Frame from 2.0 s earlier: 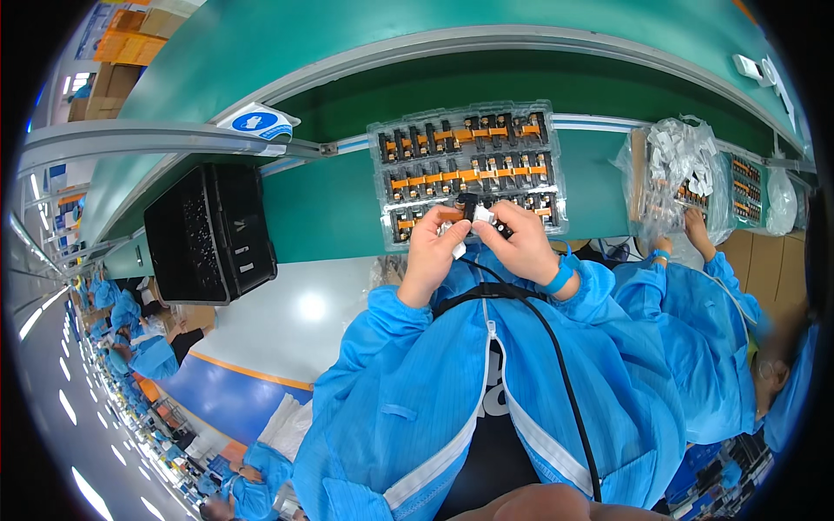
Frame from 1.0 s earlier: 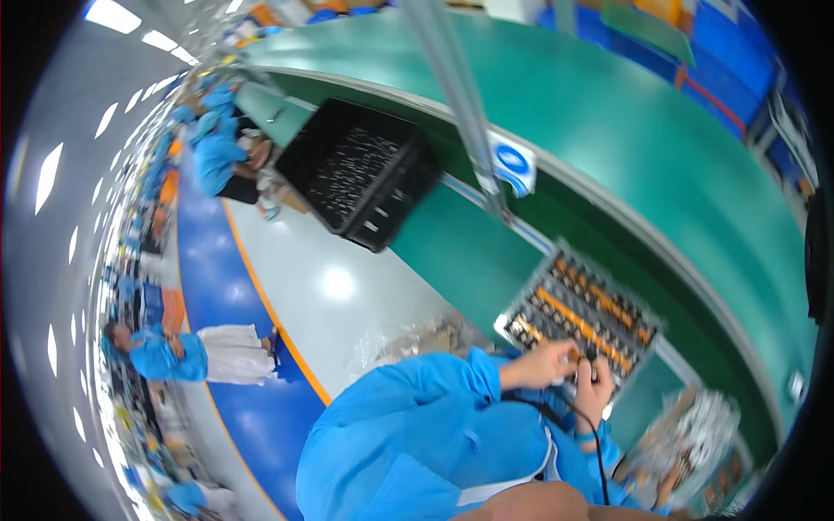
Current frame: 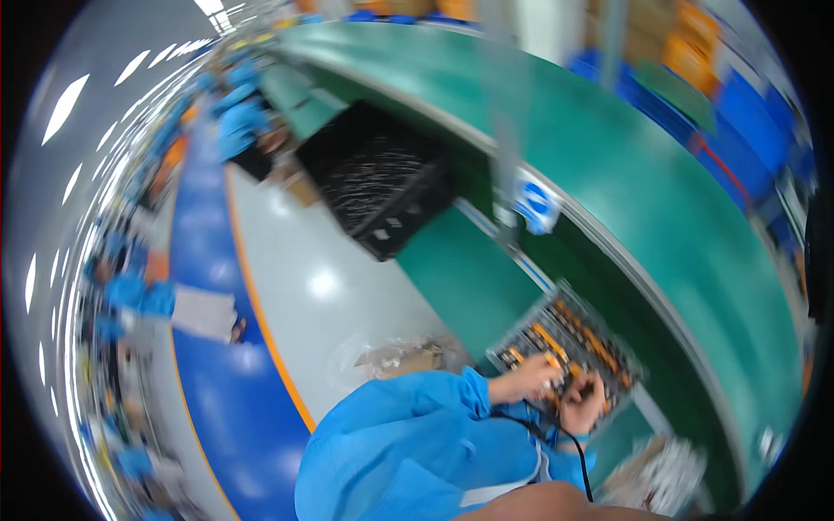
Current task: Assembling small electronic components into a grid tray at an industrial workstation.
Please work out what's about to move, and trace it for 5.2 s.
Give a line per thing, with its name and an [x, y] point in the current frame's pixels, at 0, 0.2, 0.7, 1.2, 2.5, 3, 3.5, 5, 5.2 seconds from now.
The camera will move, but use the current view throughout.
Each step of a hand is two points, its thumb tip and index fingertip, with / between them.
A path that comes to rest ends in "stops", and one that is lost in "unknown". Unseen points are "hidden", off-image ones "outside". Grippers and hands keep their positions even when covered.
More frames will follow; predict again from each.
black component with orange ribbon cable: [556, 373] [548, 363] [624, 373] [624, 369] hidden hidden hidden hidden hidden
black component with orange ribbon cable: hidden hidden hidden hidden [618, 376] [569, 347] [557, 354] [570, 376] [576, 376]
bunch of white wrapper scraps: hidden hidden [540, 388] [528, 384] hidden hidden [533, 354] hidden hidden
white protective wrapper: hidden hidden hidden hidden [613, 378] [569, 347] [555, 352] [573, 388] [577, 390]
left hand: [558, 371]/[559, 373] [549, 375]/[547, 371] [539, 396]/[545, 396] [531, 383]/[542, 387] [542, 383]/[552, 376] [562, 380]/[560, 387] [546, 361]/[549, 340] [555, 386]/[559, 385] [562, 382]/[566, 378]
right hand: [595, 371]/[590, 376] [556, 370]/[553, 372] [622, 372]/[622, 376] [625, 368]/[627, 374] [619, 384]/[621, 387] [576, 388]/[577, 386] [560, 362]/[564, 355] [562, 393]/[560, 397] [564, 393]/[563, 403]

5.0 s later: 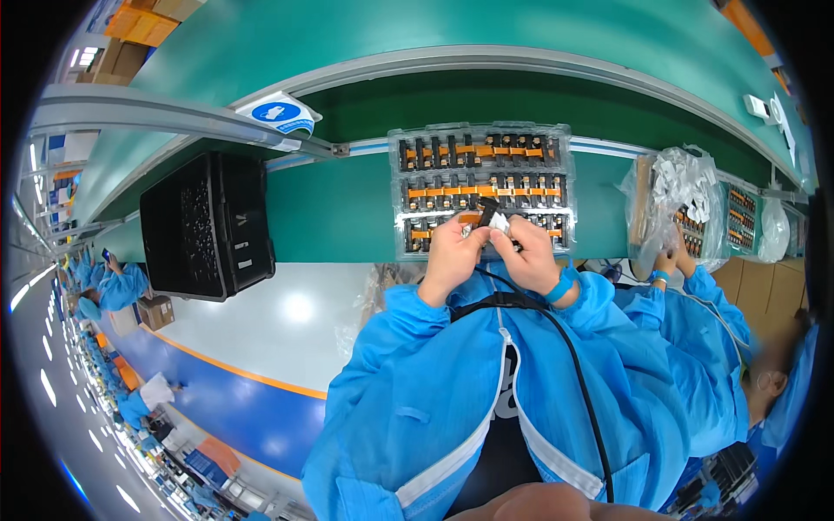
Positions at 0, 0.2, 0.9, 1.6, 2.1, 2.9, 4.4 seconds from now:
black component with orange ribbon cable: [486, 212] [489, 209] [465, 207] [499, 220] [534, 225] [554, 140] hidden
bunch of white wrapper scraps: hidden hidden hidden [469, 230] [474, 221] [470, 230] [450, 223]
left hand: [487, 229]/[490, 223] [485, 223]/[487, 214] [460, 210]/[468, 210] [492, 237]/[489, 225] [502, 239]/[497, 228] [488, 226]/[484, 242] [440, 197]/[451, 208]
right hand: [496, 234]/[499, 238] [496, 234]/[506, 242] [481, 224]/[473, 216] [499, 232]/[501, 239] [522, 226]/[521, 227] [556, 139]/[565, 145] [527, 220]/[524, 196]

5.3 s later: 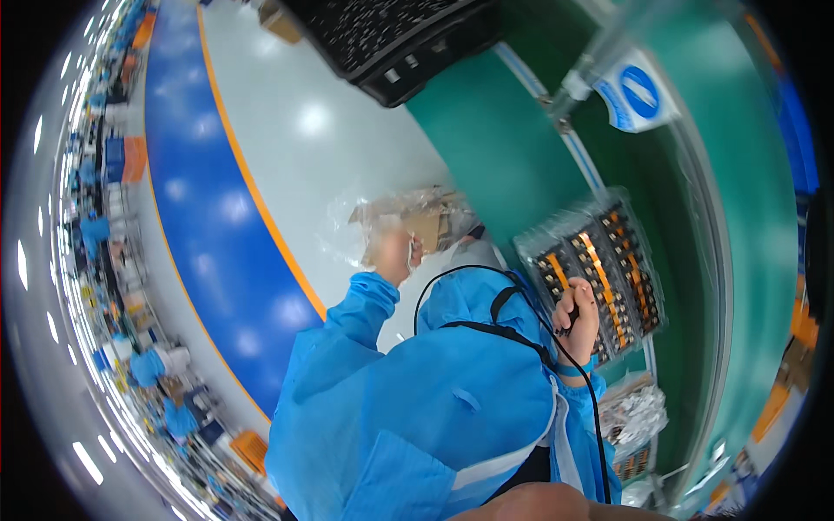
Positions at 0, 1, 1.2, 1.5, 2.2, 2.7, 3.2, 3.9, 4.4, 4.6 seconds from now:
black component with orange ribbon cable: hidden hidden hidden hidden hidden [608, 302] [603, 294] [605, 333] [609, 336] [598, 327]
small black plastic caps: [572, 313] [439, 30] hidden hidden hidden hidden hidden hidden hidden hidden
left hand: [410, 234]/[417, 238] [373, 255]/[362, 241] [380, 250]/[374, 236] [407, 228]/[412, 218] [564, 277]/[576, 268] [566, 299]/[575, 291] [580, 309]/[591, 298] [591, 345]/[613, 339] [591, 339]/[605, 327] [580, 345]/[608, 316]
right hand: [584, 287]/[573, 280] outside/[421, 7] outside [394, 213]/[394, 182] [598, 337]/[602, 332] [594, 304]/[608, 308] [600, 303]/[605, 305] [608, 332]/[602, 335] [599, 340]/[607, 339] [592, 346]/[613, 332]

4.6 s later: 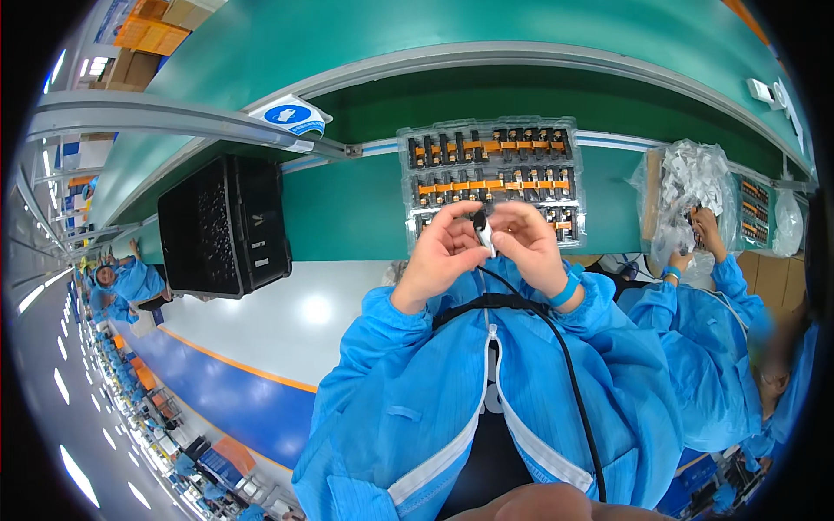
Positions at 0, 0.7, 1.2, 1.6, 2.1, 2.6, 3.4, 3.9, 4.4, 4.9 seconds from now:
black component with orange ribbon cable: [481, 224] [471, 241] [466, 231] [438, 216] [471, 241] [500, 241] [507, 178] hidden hidden hidden
white protective wrapper: [486, 237] [481, 242] [481, 236] [500, 248] hidden hidden [557, 243] [542, 227] [492, 236] hidden
left hand: [487, 253]/[480, 207] [467, 252]/[465, 235] [468, 245]/[467, 226] [435, 224]/[437, 209] [471, 251]/[471, 233] [499, 249]/[501, 236] [504, 174]/[503, 167] [534, 225]/[537, 205] [487, 228]/[499, 220] [513, 213]/[510, 189]
right hand: [499, 239]/[499, 208] [501, 246]/[503, 242] [480, 251]/[485, 234] [499, 260]/[509, 261] [479, 262]/[477, 245] [504, 255]/[516, 253] [560, 215]/[549, 207] [557, 201]/[546, 198] [534, 188]/[531, 180] [526, 187]/[529, 181]

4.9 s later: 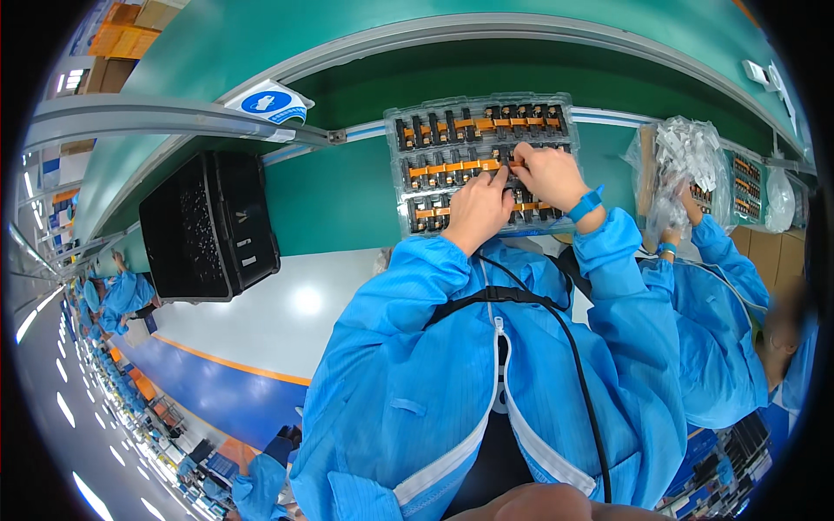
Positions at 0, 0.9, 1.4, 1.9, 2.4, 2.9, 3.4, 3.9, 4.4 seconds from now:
black component with orange ribbon cable: [509, 164] [507, 193] [519, 232] [502, 222] [495, 201] [487, 194] [479, 209] stops
white protective wrapper: hidden [507, 201] [525, 247] [516, 213] [527, 229] hidden hidden hidden hidden
left hand: [508, 194]/[504, 169] [512, 212]/[496, 204] [514, 234]/[524, 196] [512, 224]/[504, 223] [477, 186]/[485, 194] [463, 183]/[476, 186] [492, 220]/[487, 209] [489, 221]/[484, 214] [487, 216]/[479, 215]
right hand: [521, 166]/[524, 160] [516, 210]/[525, 199] [532, 243]/[536, 235] [518, 225]/[530, 225] [532, 244]/[549, 246] [487, 227]/[485, 221] [497, 226]/[491, 212] [500, 226]/[502, 218] [503, 223]/[505, 218]

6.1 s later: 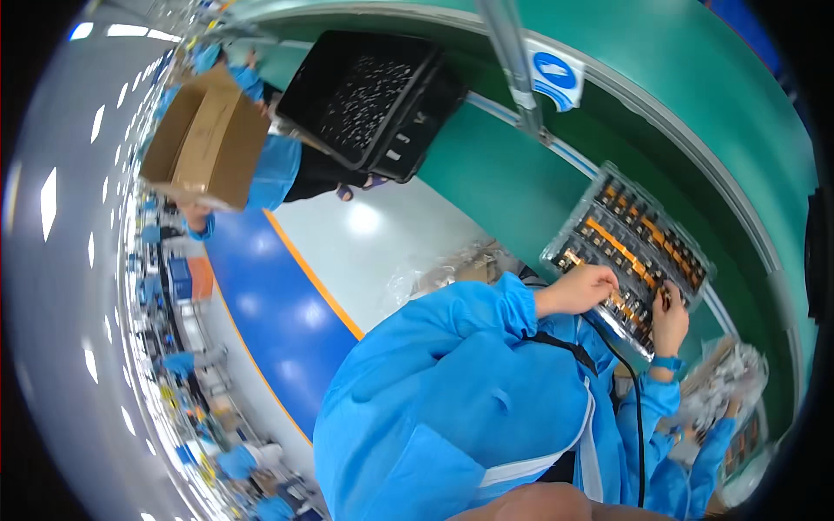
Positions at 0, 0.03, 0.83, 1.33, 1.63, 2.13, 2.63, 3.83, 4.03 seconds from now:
black component with orange ribbon cable: hidden hidden hidden [641, 293] [634, 293] [625, 289] [628, 294] [620, 275] [622, 282]
left hand: [606, 289]/[609, 289] [607, 287]/[610, 286] [611, 294]/[611, 292] [626, 317]/[631, 298] [622, 291]/[620, 309] [609, 302]/[605, 305] [614, 302]/[611, 299] [617, 274]/[624, 279] [617, 288]/[619, 290]
right hand: [659, 290]/[668, 280] [659, 287]/[666, 278] [657, 289]/[661, 285] [644, 300]/[651, 296] [644, 308]/[649, 290] [626, 305]/[629, 308] [627, 316]/[627, 321] [621, 305]/[616, 311] [617, 305]/[611, 311]

